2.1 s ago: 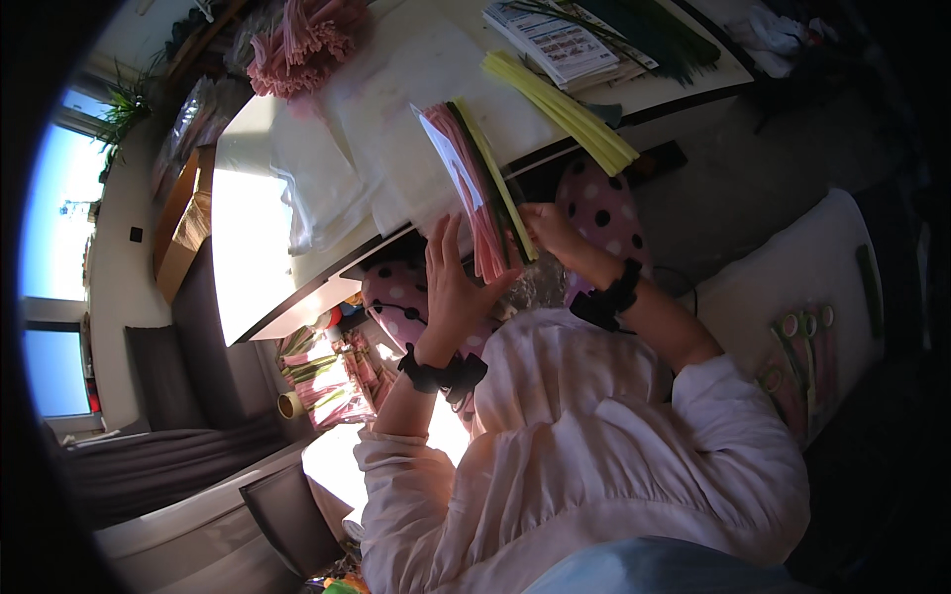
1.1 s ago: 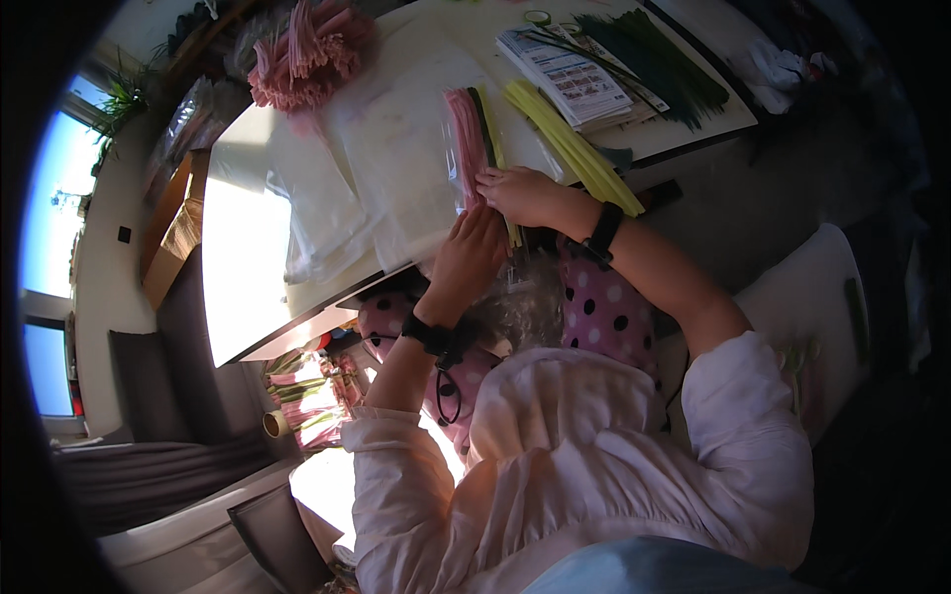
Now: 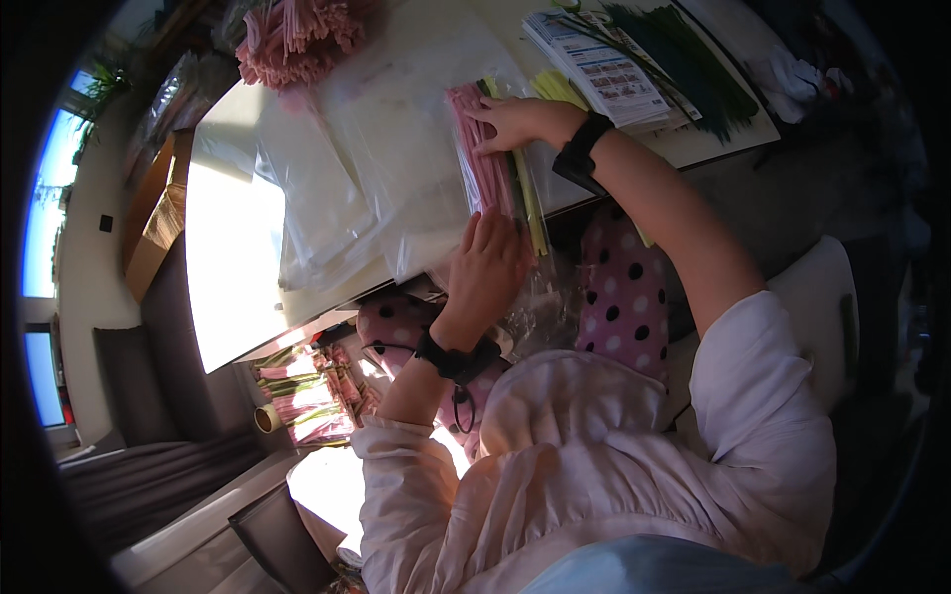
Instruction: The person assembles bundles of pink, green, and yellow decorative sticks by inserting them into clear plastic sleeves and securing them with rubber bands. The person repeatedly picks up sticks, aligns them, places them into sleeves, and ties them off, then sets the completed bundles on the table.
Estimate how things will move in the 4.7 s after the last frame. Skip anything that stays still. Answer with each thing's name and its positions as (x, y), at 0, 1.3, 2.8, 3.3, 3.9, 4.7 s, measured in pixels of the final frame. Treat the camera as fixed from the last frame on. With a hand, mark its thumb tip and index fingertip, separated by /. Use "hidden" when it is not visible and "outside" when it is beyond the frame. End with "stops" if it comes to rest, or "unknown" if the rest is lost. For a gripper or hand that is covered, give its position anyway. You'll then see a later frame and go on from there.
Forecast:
clear sleeve of pink, green and yellow sticks: (490, 160) (510, 150) (503, 173) (503, 173) (503, 173) (492, 179)
thin dark green wire stem: hidden hidden (629, 122) (632, 168) (591, 193) (629, 318)
left hand: (518, 257)/(515, 222) (514, 237)/(521, 206) (575, 212)/(574, 203) (576, 182)/(578, 173) (539, 114)/(509, 106) (533, 273)/(518, 277)
right hand: (477, 154)/(469, 109) (710, 157)/(708, 160) (653, 153)/(646, 157) (657, 187)/(650, 198) (670, 277)/(663, 282) (685, 379)/(678, 385)

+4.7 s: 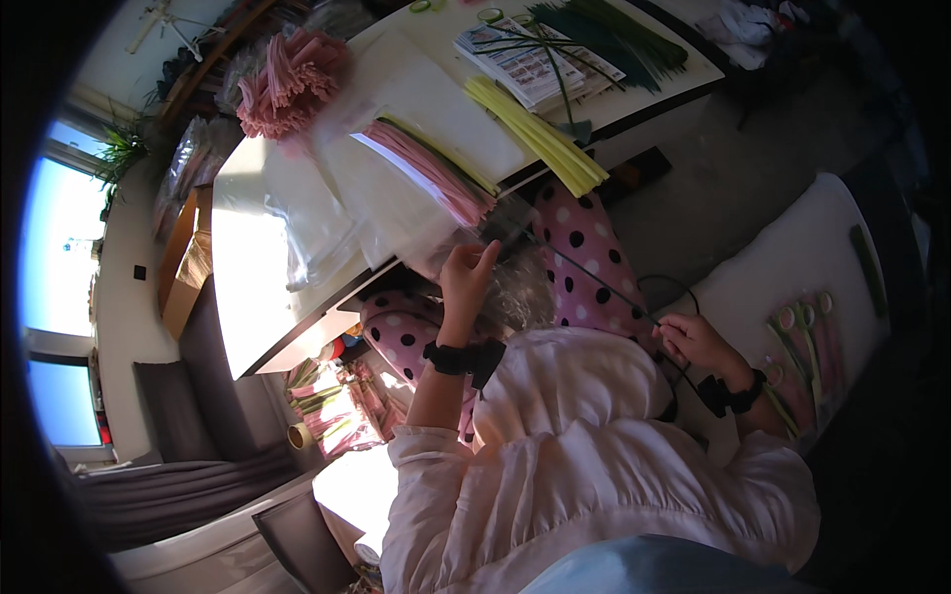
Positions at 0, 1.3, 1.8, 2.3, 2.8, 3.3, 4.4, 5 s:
clear sleeve of pink, green and yellow sticks: (434, 172) (417, 183) (421, 184) (421, 181) (423, 181) (423, 179) (430, 176) (427, 164)
thin dark green wire stem: (591, 276) hidden hidden hidden hidden hidden (589, 203) hidden
left hand: (486, 246)/(478, 254) (469, 272)/(475, 266) (463, 274)/(477, 271) (463, 251)/(472, 264) (465, 256)/(472, 269) (463, 254)/(469, 268) (458, 257)/(466, 266) (460, 239)/(477, 204)
right hand: (663, 329)/(659, 337) (472, 266)/(474, 257) (473, 271)/(473, 260) (481, 258)/(484, 247) (473, 264)/(474, 255) (475, 262)/(479, 250) (613, 203)/(611, 204) (626, 247)/(631, 235)

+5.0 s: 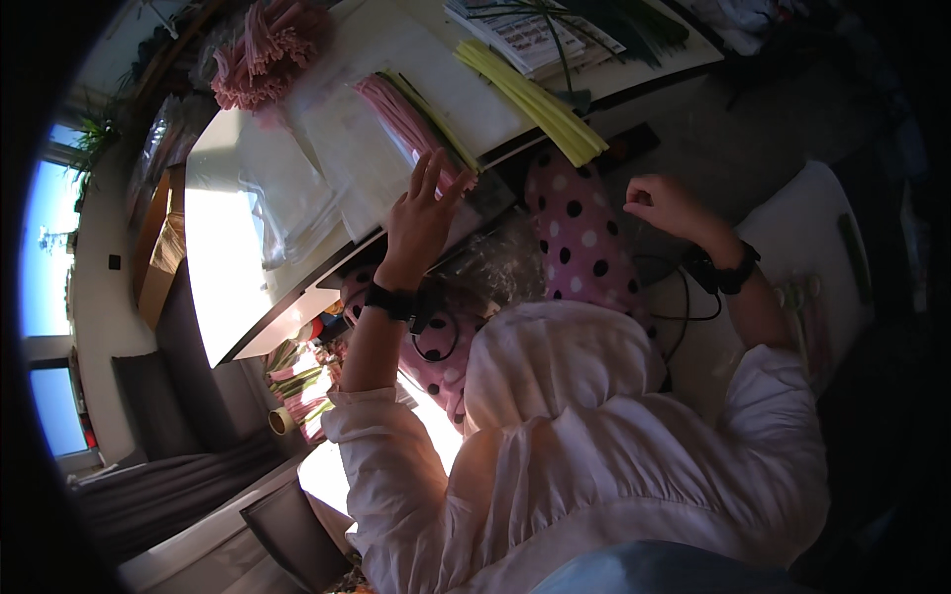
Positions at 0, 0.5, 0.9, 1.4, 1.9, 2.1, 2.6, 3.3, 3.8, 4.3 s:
clear sleeve of pink, green and yellow sticks: (416, 128) (398, 121) (339, 86) (338, 74) (346, 90) (375, 79) (351, 85) (409, 172) stops
left hand: (449, 209)/(470, 171) (403, 163)/(411, 144) (314, 91)/(324, 66) (218, 18)/outside (237, 32)/(253, 18) (266, 25)/(286, 17) (286, 140)/(299, 115) (445, 242)/(448, 244) (439, 228)/(438, 233) (427, 226)/(439, 223)
right hand: (625, 220)/(629, 208) (597, 230)/(592, 242) (590, 157)/(578, 122) outside outside outside (388, 51)/(359, 76) (478, 203)/(475, 222) (472, 200)/(477, 222) (455, 193)/(471, 216)

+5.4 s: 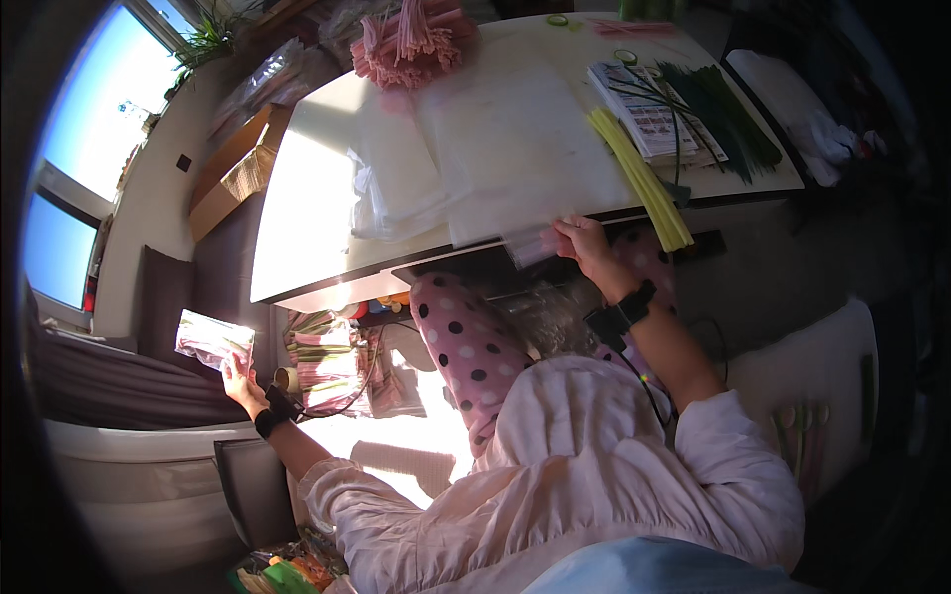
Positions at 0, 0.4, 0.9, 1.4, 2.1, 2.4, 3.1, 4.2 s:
clear sleeve of pink, green and yellow sticks: (215, 340) (329, 349) hidden hidden hidden hidden hidden hidden
bunch of pink sticks: hidden hidden (383, 54) (374, 36) (401, 94) (559, 232) (583, 265) (565, 224)
left hand: (231, 356)/(232, 353) (258, 310)/(252, 325) (335, 54)/(326, 72) (383, 57)/(377, 64) (396, 137)/(408, 145) (545, 316)/(570, 316) (581, 219)/(584, 223) (562, 193)/(564, 181)
right hand: (555, 219)/(552, 228) (590, 201)/(603, 206) (571, 214)/(573, 213) (571, 231)/(571, 227) (575, 284)/(570, 279) (548, 254)/(515, 259) (559, 325)/(562, 332) (672, 107)/(669, 111)

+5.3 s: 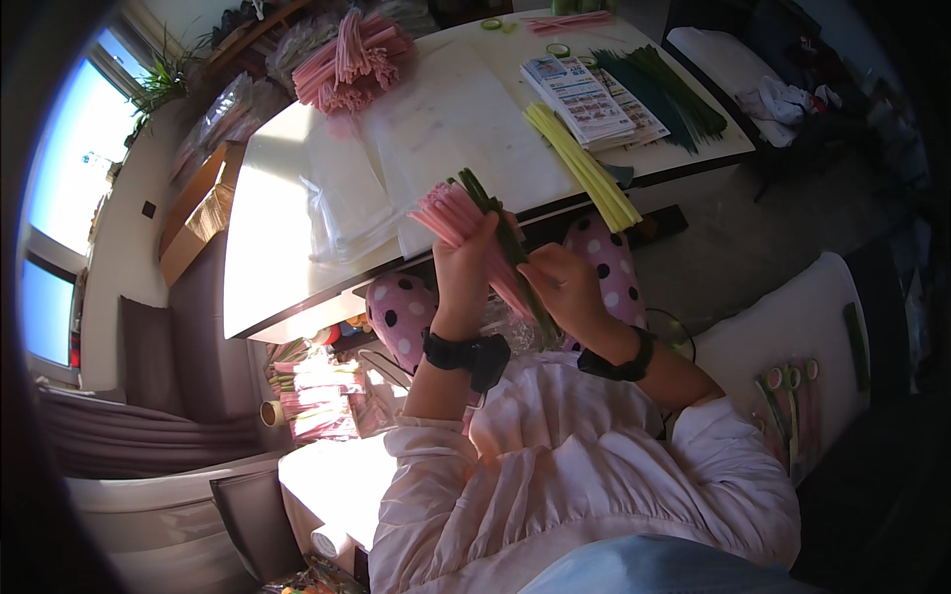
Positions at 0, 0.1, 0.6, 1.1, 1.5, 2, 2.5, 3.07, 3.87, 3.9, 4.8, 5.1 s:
bunch of pink sticks: (483, 255) (482, 257) (493, 266) (496, 269) (505, 260) (571, 223) (561, 202) (536, 207) (518, 230) (518, 231) (537, 232) (539, 230)
few dark green fuzzy sticks: (508, 245) (507, 251) (517, 255) (514, 261) (522, 257) (594, 234) (582, 206) (554, 203) (540, 236) (541, 235) (558, 236) (561, 234)
yellow fuzzy stick: hidden hidden hidden hidden hidden hidden (581, 134) (545, 167) (545, 225) (546, 225) (563, 225) (567, 223)
left hand: (489, 217)/(494, 207) (486, 216)/(492, 206) (497, 224)/(501, 212) (488, 226)/(491, 217) (494, 207)/(497, 203) (575, 164)/(581, 164) (558, 148)/(562, 144) (523, 150)/(531, 145) (509, 173)/(507, 168) (510, 173)/(509, 169) (525, 176)/(527, 172) (529, 173)/(532, 171)
right hand: (525, 267)/(530, 268) (526, 260)/(530, 262) (519, 248)/(525, 252) (503, 276)/(513, 267) (591, 171)/(601, 169) (585, 171)/(589, 171) (596, 156)/(602, 159) (584, 232)/(589, 233) (578, 145)/(589, 148) (573, 131)/(586, 133) (562, 130)/(569, 132) (560, 134)/(568, 133)

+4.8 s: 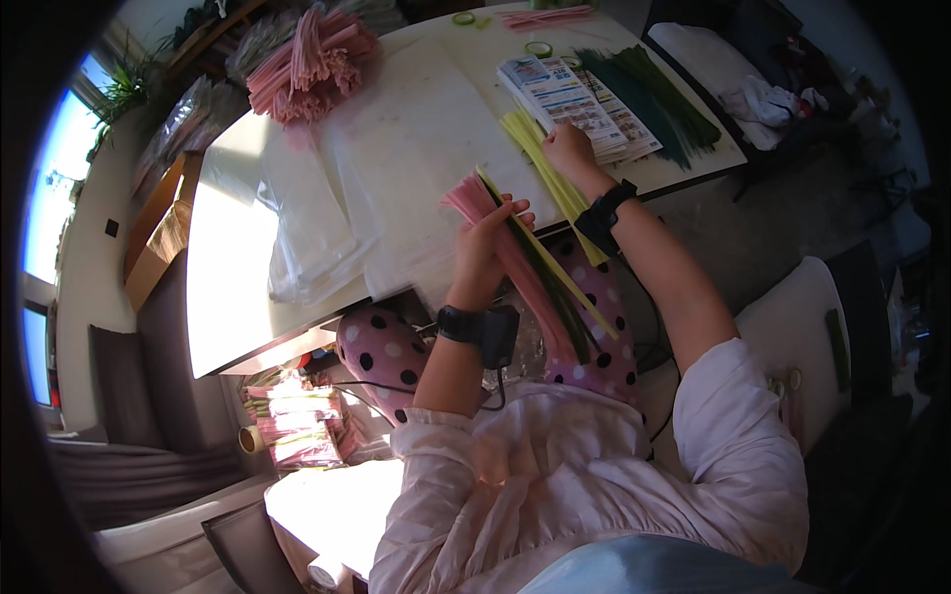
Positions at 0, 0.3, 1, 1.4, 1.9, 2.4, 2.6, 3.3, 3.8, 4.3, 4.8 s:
bunch of pink sticks: (520, 267) (523, 263) (545, 244) (534, 215) (513, 219) (331, 408) (387, 373) (429, 336) (474, 319) (467, 337) (469, 359)
few dark green fuzzy sticks: (544, 272) (546, 268) (570, 253) (561, 221) (536, 216) (341, 417) (403, 376) (442, 343) (491, 333) (479, 351) (477, 362)
yellow fuzzy stick: (550, 260) (553, 256) (590, 262) (562, 207) (537, 204) (348, 406) (415, 375) (453, 335) (504, 328) (493, 351) (493, 362)
pair of yellow fuzzy sticks: hidden hidden (599, 133) (557, 188) (540, 204) (353, 406) (419, 375) (457, 335) (507, 328) (496, 350) (496, 362)
empty clear plastic sleeve: hidden hidden hidden hidden hidden (425, 229) (432, 225) (439, 225) (437, 192) (438, 194) (442, 201)
left hand: (507, 204)/(508, 198) (511, 200)/(513, 195) (547, 176)/(550, 167) (523, 156)/(523, 144) (487, 162)/(484, 152) (280, 351)/(283, 338) (362, 310)/(366, 303) (409, 278)/(414, 275) (477, 255)/(481, 255) (486, 267)/(488, 270) (477, 285)/(479, 284)
right hand: (544, 141)/(551, 143) (541, 146)/(550, 144) (603, 128)/(591, 123) (546, 167)/(547, 168) (540, 180)/(546, 193) (513, 207)/(512, 195) (464, 234)/(458, 206) (479, 234)/(470, 216) (470, 218)/(473, 217) (469, 220)/(469, 217) (481, 242)/(486, 240)

